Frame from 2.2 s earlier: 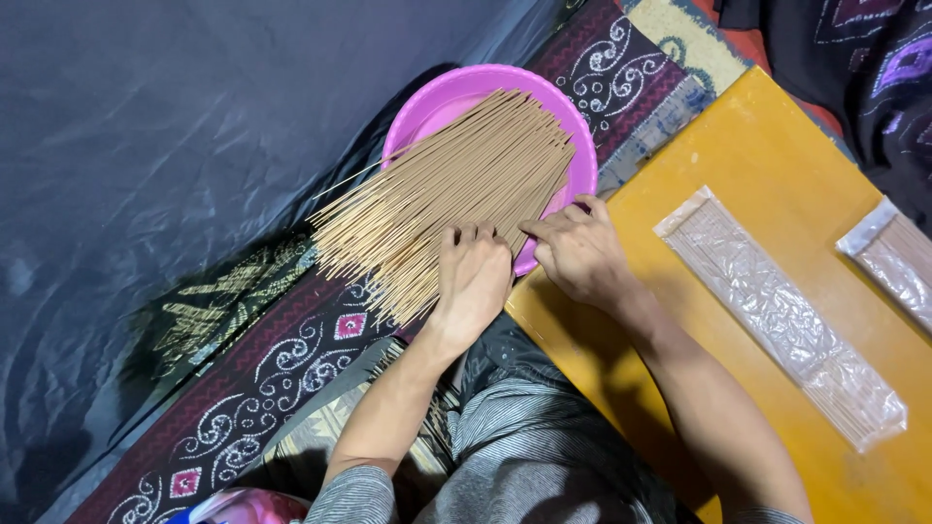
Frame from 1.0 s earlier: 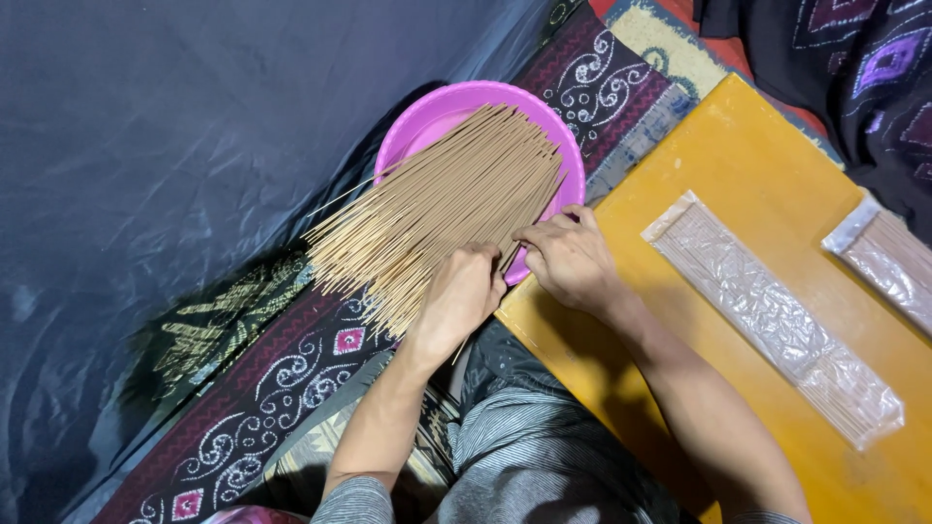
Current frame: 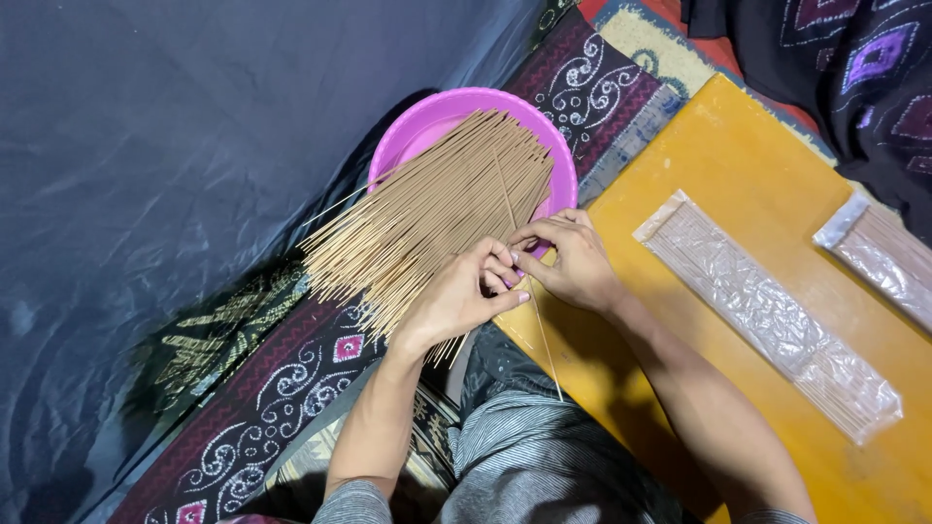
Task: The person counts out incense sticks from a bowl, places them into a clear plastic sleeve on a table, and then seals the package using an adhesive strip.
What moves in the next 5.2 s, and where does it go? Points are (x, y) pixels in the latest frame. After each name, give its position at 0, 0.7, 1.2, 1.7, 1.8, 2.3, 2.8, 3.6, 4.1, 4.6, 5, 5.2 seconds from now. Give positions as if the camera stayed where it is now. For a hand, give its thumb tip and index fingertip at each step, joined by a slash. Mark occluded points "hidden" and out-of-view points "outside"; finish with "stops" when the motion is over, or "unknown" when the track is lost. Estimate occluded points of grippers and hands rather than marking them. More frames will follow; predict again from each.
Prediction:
clear plastic sleeve of incense sticks: (767, 316) (767, 316) (767, 316) (767, 316) (767, 316) (771, 318) (730, 293) (682, 262) stops
single incense stick: (526, 274) (592, 267) (597, 261) (696, 310) (722, 326) (843, 410) outside outside (930, 459) outside outside outside
left hand: (519, 301)/(507, 269) (497, 244)/(502, 233) (519, 263)/(521, 258) (633, 294)/(633, 289) (662, 304)/(660, 300) (791, 343)/(807, 309) (746, 327)/(760, 282) (695, 294)/(709, 252) stops
right hand: (516, 258)/(516, 247) (550, 262)/(535, 259) (576, 266)/(574, 273) (683, 313)/(670, 301) (705, 329)/(689, 312) (815, 401)/(814, 381) (905, 416)/(909, 418) (892, 435)/(895, 433) (880, 412)/(882, 413) (903, 435)/(895, 438) (910, 437)/(902, 439) (906, 449)/(903, 441)

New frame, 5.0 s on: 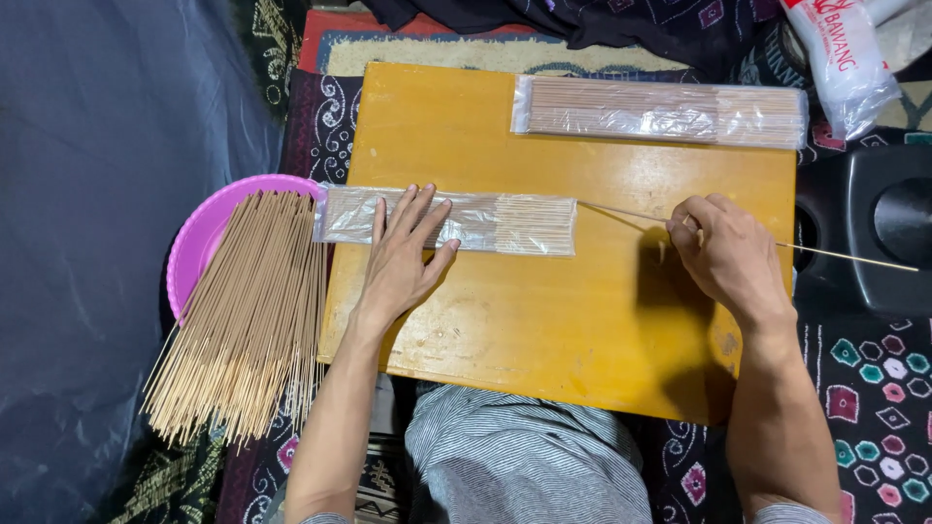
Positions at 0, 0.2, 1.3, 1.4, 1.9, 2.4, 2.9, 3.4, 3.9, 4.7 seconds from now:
single incense stick: (746, 237) (738, 233) (680, 233) (651, 236) (614, 218) (615, 218) (626, 222) (618, 222) (615, 227) (709, 222)
right hand: (681, 227)/(682, 231) (687, 237)/(681, 232) (636, 229)/(642, 226) (604, 234)/(612, 231) (576, 215)/(581, 220) (580, 215)/(592, 202) (586, 227)/(580, 206) (588, 220)/(579, 209) (581, 224)/(577, 216) (660, 212)/(667, 224)

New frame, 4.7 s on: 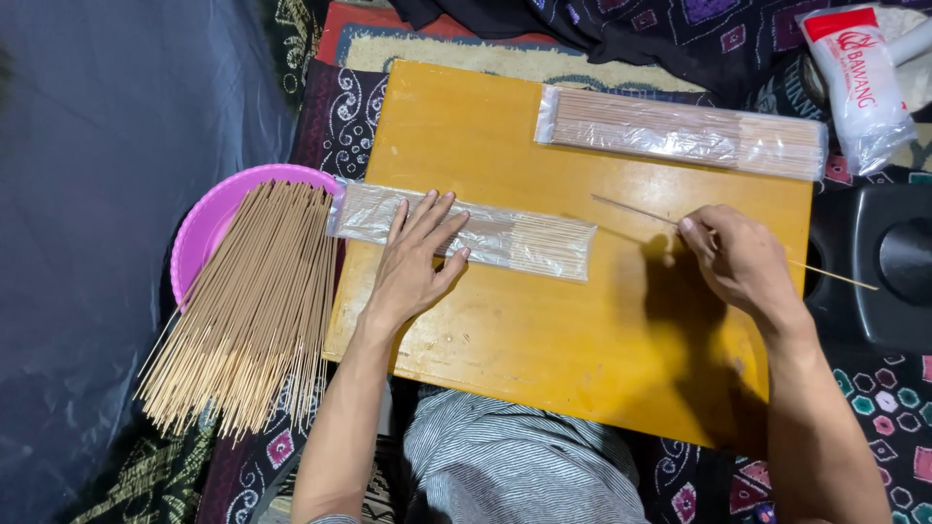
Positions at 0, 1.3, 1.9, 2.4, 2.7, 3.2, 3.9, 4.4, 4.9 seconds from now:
single incense stick: (734, 242) (740, 263) (723, 256) (649, 262) (648, 254) (639, 248) (611, 239) (585, 237) (564, 235)
right hand: (685, 227)/(691, 240) (678, 256)/(684, 257) (659, 245)/(655, 240) (617, 248)/(615, 244) (617, 253)/(621, 234) (656, 257)/(651, 253) (676, 256)/(671, 253) (648, 257)/(646, 247) (649, 248)/(652, 247)

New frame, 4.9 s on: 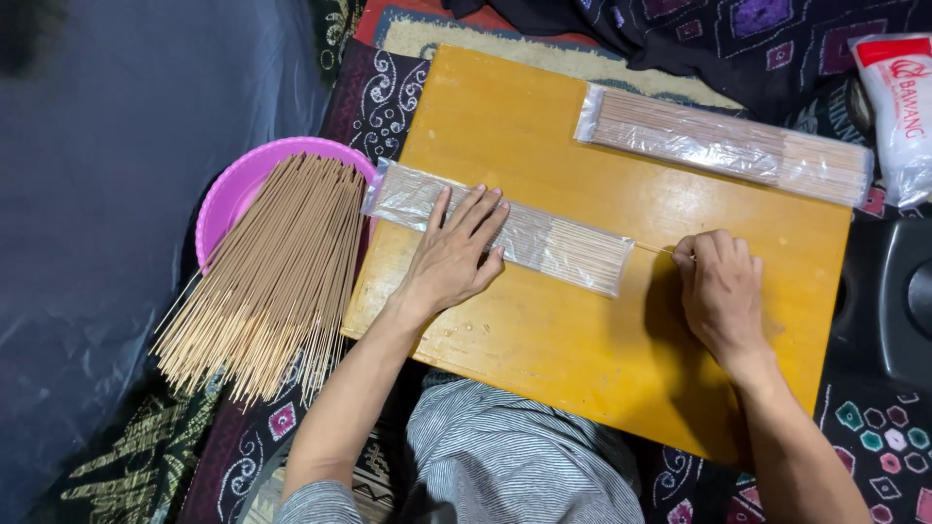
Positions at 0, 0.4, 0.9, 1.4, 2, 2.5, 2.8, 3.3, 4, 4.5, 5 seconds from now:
single incense stick: (594, 233) (572, 219) hidden hidden hidden hidden hidden hidden hidden hidden hidden
left hand: (499, 250)/(504, 204) (501, 251)/(504, 204) (503, 251)/(503, 206) (503, 251)/(505, 210) (509, 253)/(510, 210) (508, 246)/(515, 207) (511, 245)/(518, 207) (509, 244)/(517, 208) (508, 245)/(518, 209) (508, 248)/(510, 208) (365, 261)/(352, 240)
right hand: (681, 255)/(683, 254) (661, 244)/(665, 242) (639, 241)/(639, 227) (591, 238)/(610, 227) (591, 243)/(613, 232) (629, 251)/(637, 232) (645, 255)/(635, 237) (636, 252)/(630, 237) (659, 231)/(656, 223) (574, 260)/(581, 250) (438, 245)/(441, 233)

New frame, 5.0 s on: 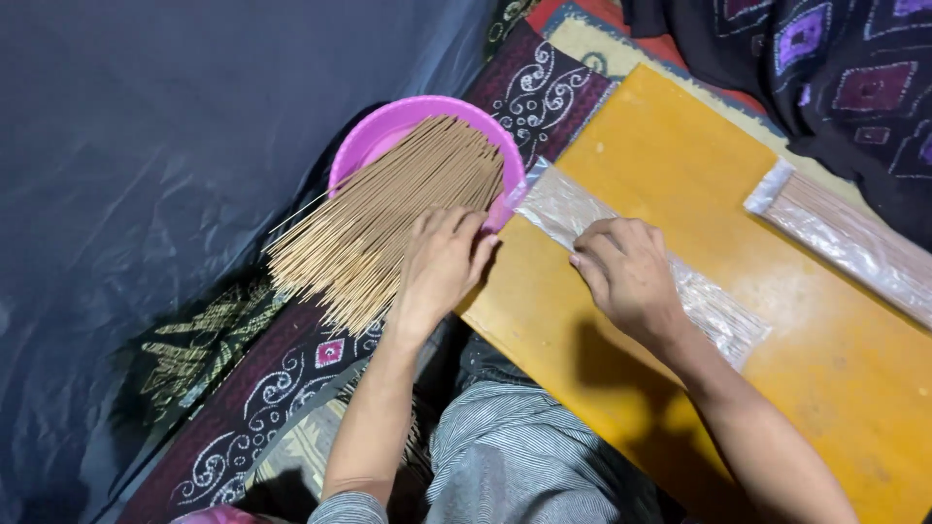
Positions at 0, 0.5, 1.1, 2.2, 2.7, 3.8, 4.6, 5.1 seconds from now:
clear plastic sleeve of incense sticks: (641, 266) (641, 266) (641, 266) (641, 266) (641, 266) (641, 266) (620, 258) (617, 254)
single incense stick: hidden hidden hidden (461, 233) (507, 274) (696, 342) (871, 395) (879, 413)
left hand: (495, 245)/(488, 219) (413, 244)/(408, 240) (405, 239)/(405, 241) (414, 237)/(386, 211) (427, 235)/(389, 201) (609, 292)/(602, 275) (670, 315)/(680, 256) (669, 306)/(675, 251)
right hand: (572, 258)/(576, 247) (447, 231)/(446, 218) (437, 237)/(425, 214) (465, 241)/(453, 241) (513, 282)/(504, 279) (682, 338)/(666, 336) (836, 373)/(827, 372) (841, 386)/(833, 389)

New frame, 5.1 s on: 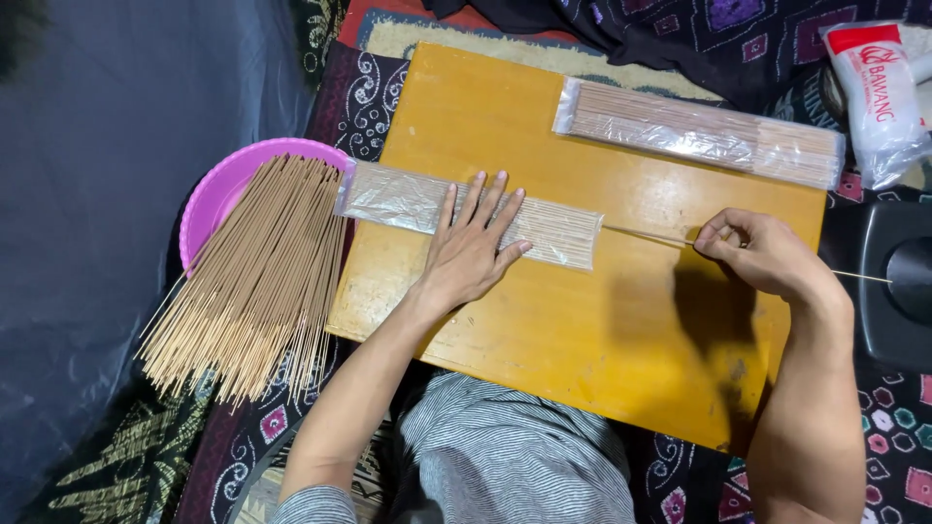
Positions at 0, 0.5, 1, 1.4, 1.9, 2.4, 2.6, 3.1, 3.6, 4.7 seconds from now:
single incense stick: (746, 255) (734, 255) (718, 261) (698, 260) (674, 266) (655, 278) (655, 275) (657, 274) (665, 271) (679, 277)
left hand: (527, 243)/(516, 191) (526, 243)/(514, 191) (525, 242)/(514, 190) (522, 240)/(513, 189) (481, 255)/(487, 245) (487, 259)/(488, 253) (487, 262)/(491, 251) (486, 266)/(495, 251) (487, 266)/(503, 250) (488, 268)/(504, 255)
right hand: (709, 246)/(705, 251) (698, 248)/(697, 254) (673, 260)/(675, 267) (655, 267)/(652, 262) (630, 272)/(624, 263) (623, 281)/(614, 273) (623, 277)/(614, 272) (622, 274)/(614, 269) (618, 276)/(608, 268) (614, 279)/(605, 274)

